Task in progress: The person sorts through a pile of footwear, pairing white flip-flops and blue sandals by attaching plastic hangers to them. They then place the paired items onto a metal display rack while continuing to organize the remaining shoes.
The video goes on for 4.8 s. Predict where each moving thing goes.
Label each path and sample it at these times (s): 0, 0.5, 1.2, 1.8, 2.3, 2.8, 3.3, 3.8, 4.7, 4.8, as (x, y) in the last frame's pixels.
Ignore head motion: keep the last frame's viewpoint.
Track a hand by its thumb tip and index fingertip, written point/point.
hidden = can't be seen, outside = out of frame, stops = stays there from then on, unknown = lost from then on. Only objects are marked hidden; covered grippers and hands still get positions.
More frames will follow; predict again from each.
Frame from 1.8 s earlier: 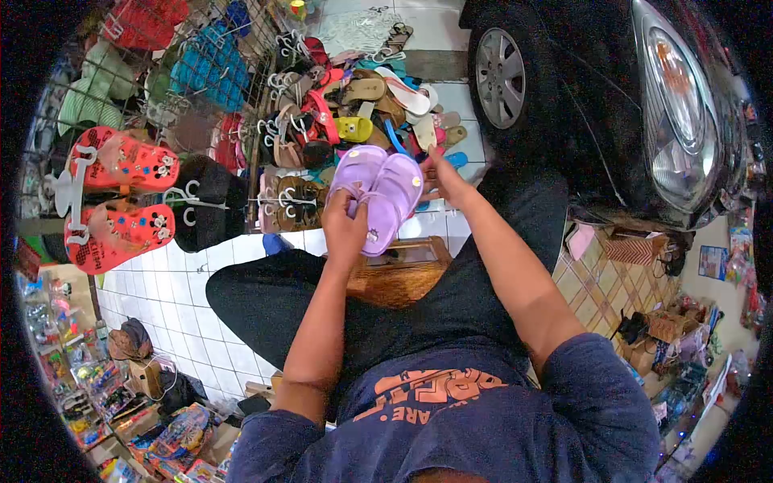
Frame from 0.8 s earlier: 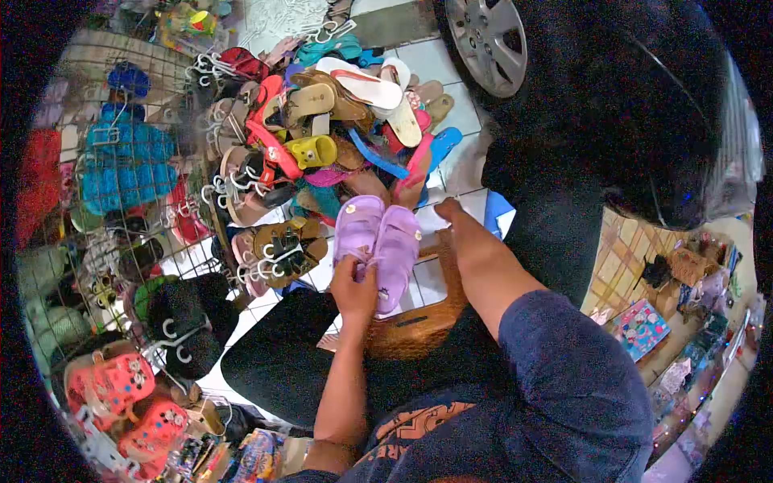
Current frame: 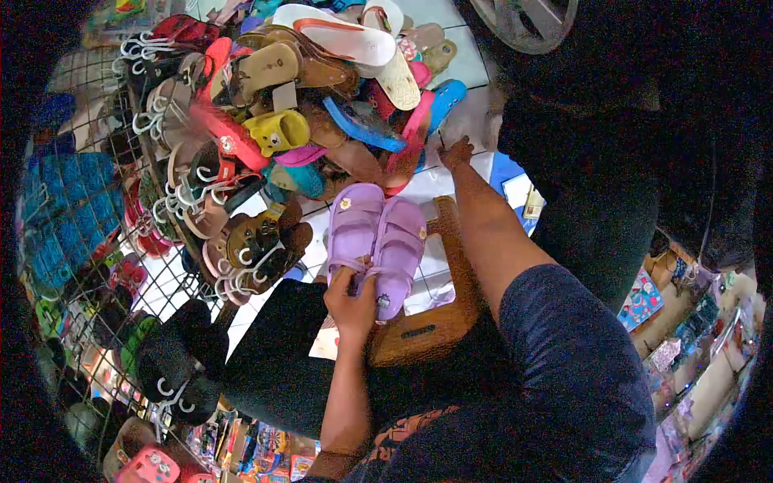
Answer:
pair of purple sandals: (377, 248) (376, 247) (379, 243) (349, 224) (349, 190) (357, 205) stops
white plastic sandal hanger: hidden hidden hidden hidden hidden hidden (452, 57) (307, 233) (279, 223) (275, 225)
white plastic sandal hanger: hidden hidden hidden hidden hidden hidden (444, 57) (287, 255) (197, 208) (193, 210)
left hand: (368, 276)/(362, 261) (370, 273)/(364, 260) (368, 272)/(361, 258) (341, 262)/(328, 247) (353, 251)/(324, 226) (361, 254)/(349, 232) (361, 253)/(350, 228) (311, 247)/(314, 231) (276, 269)/(271, 249) (275, 270)/(271, 249)
right hand: (433, 150)/(466, 136) (424, 161)/(460, 154) (436, 147)/(454, 145) (437, 137)/(455, 133) (441, 129)/(457, 131) (427, 136)/(440, 140) (443, 70)/(437, 72) (324, 240)/(320, 233) (224, 186)/(230, 191) (222, 186)/(227, 196)

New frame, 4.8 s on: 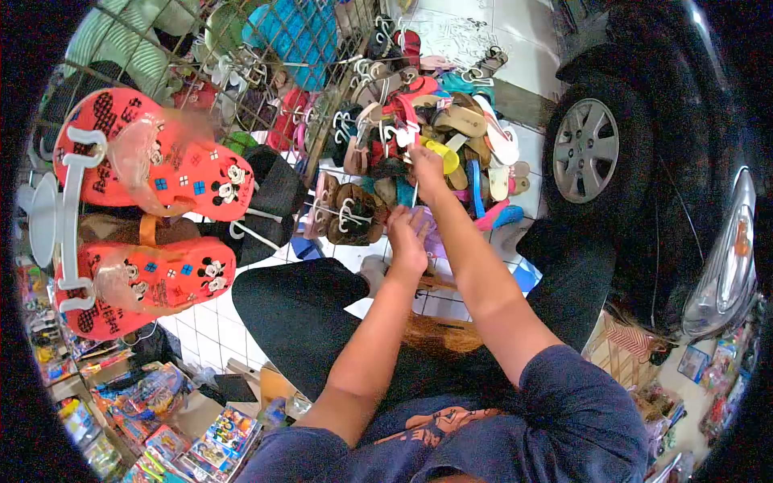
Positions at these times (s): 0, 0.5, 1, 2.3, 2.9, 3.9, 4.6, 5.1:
pair of white flip-flops with red straps: (498, 130) (498, 130) (498, 130) (520, 134) (516, 211) (422, 267) (456, 258) (468, 251)
white plastic sandal hanger: (415, 193) (410, 183) (412, 185) (532, 172) (540, 331) (507, 311) (497, 313) (492, 311)
left hand: (407, 212)/(402, 204) (410, 215)/(407, 206) (412, 216)/(410, 207) (427, 214)/(425, 209) (469, 302)/(447, 236) (387, 291)/(417, 253) (434, 257)/(422, 226) (438, 259)/(430, 249)
right hand: (410, 146)/(405, 154) (409, 138)/(404, 146) (401, 140)/(396, 142) (538, 135)/(532, 148) (529, 281)/(519, 264) (473, 263)/(468, 283) (463, 274)/(461, 263) (469, 258)/(465, 254)

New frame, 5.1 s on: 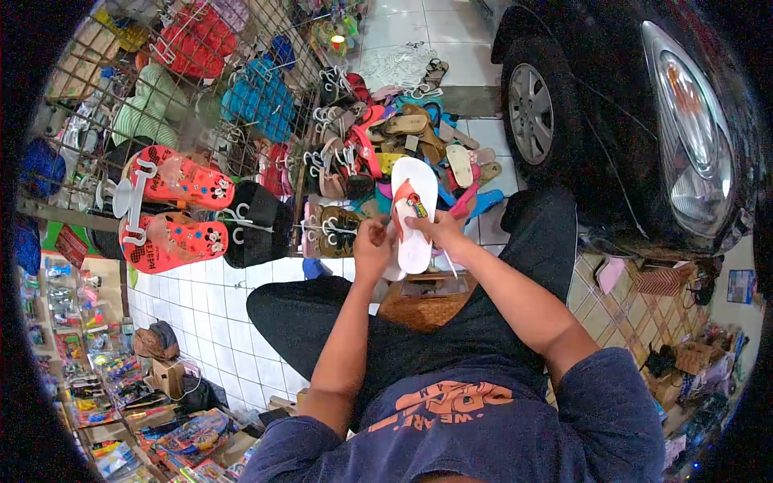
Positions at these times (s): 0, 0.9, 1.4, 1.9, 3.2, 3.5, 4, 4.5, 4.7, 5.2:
pair of white flip-flops with red straps: (409, 217) (400, 207) (398, 210) (395, 215) (383, 216) (382, 218) (387, 227) (397, 230) (406, 230) (417, 234)
white plastic sandal hanger: (451, 264) (452, 263) (452, 265) (453, 266) (459, 266) (457, 244) (456, 240) hidden hidden hidden
left hand: (392, 233)/(383, 227) (393, 236)/(386, 212) (398, 230)/(382, 213) (392, 228)/(381, 221) (380, 225)/(371, 218) (378, 228)/(371, 222) (380, 232)/(374, 223) (390, 235)/(383, 225) (398, 239)/(393, 228) (408, 249)/(402, 237)
right hand: (408, 220)/(411, 222) (407, 223)/(412, 217) (406, 230)/(410, 214) (405, 239)/(410, 230) (407, 238)/(417, 231) (446, 205)/(442, 196) (437, 198)/(435, 203) (452, 217)/(457, 230) (453, 226)/(456, 237) (457, 247)/(460, 252)

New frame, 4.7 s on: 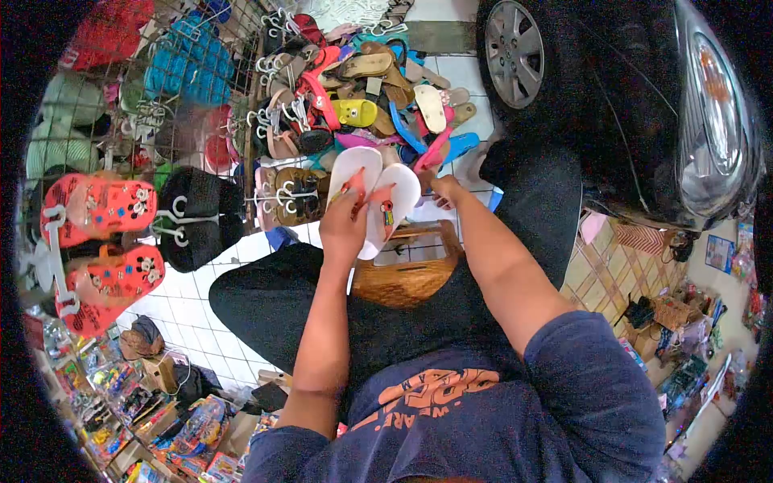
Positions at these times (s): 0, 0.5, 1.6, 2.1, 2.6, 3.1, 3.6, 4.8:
pair of white flip-flops with red straps: (373, 197) (386, 197) (385, 192) (377, 175) (379, 195) (369, 198) (369, 198) (377, 199)
white plastic sandal hanger: hidden hidden hidden hidden (438, 144) (390, 161) (384, 162) (376, 149)
right hand: (427, 179)/(430, 190) (430, 198)/(434, 203) (440, 188)/(462, 193) (446, 152)/(457, 156) (451, 153)/(458, 139) (397, 165)/(399, 157) (392, 171)/(399, 160) (383, 154)/(388, 149)

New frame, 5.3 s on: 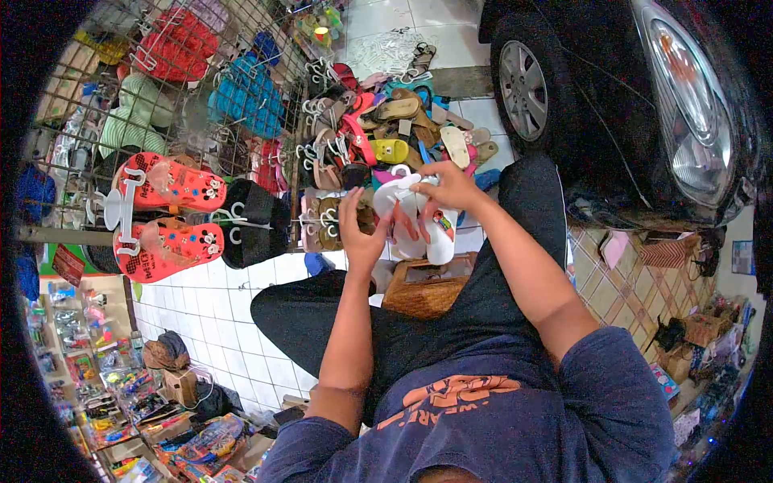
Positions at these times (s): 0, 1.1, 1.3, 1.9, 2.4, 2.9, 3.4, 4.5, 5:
pair of white flip-flops with red straps: (412, 221) (396, 237) (395, 230) (395, 235) (396, 229) (398, 235) (393, 231) (405, 229) (403, 229)
white plastic sandal hanger: (403, 184) (370, 193) (368, 194) (377, 202) (379, 202) (394, 204) (382, 194) (386, 210) (392, 220)
left hand: (382, 212)/(361, 192) (354, 206)/(343, 193) (351, 209)/(342, 197) (360, 214)/(354, 201) (359, 213)/(352, 199) (370, 219)/(365, 204) (362, 211)/(353, 198) (378, 217)/(373, 203) (384, 220)/(386, 216)
right hand: (414, 190)/(418, 182) (415, 208)/(407, 198) (416, 184)/(413, 177) (415, 180)/(412, 179) (414, 184)/(412, 182) (409, 195)/(406, 192) (410, 192)/(407, 186) (408, 205)/(402, 195) (408, 214)/(396, 208)

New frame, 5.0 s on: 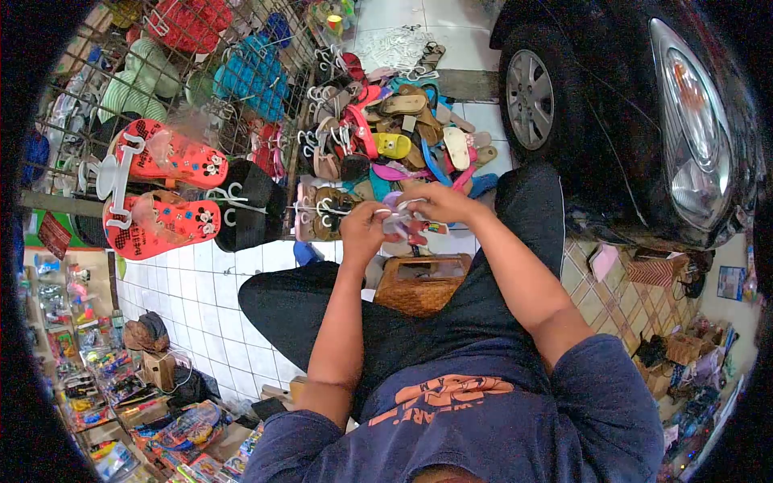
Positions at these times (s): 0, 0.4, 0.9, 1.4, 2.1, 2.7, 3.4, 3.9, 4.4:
pair of white flip-flops with red straps: (405, 225) (399, 221) (396, 202) (382, 191) (368, 178) (289, 207) (260, 213) (268, 212) (274, 207)
white plastic sandal hanger: (394, 214) (392, 215) (386, 202) (380, 197) (368, 186) (281, 198) (267, 203) (271, 201) (268, 194)
left hand: (386, 213)/(388, 210) (381, 213)/(384, 209) (378, 203)/(375, 202) (377, 204)/(374, 203) (324, 212)/(321, 193) (260, 271)/(252, 252) (249, 262)/(244, 246) (281, 235)/(278, 223) (365, 214)/(352, 199)
right hand: (410, 209)/(399, 203) (408, 207)/(399, 200) (398, 204)/(398, 188) (381, 220)/(380, 192) (360, 202)/(363, 170) (265, 226)/(259, 186) (233, 216)/(232, 185) (270, 201)/(271, 182) (413, 219)/(412, 212)

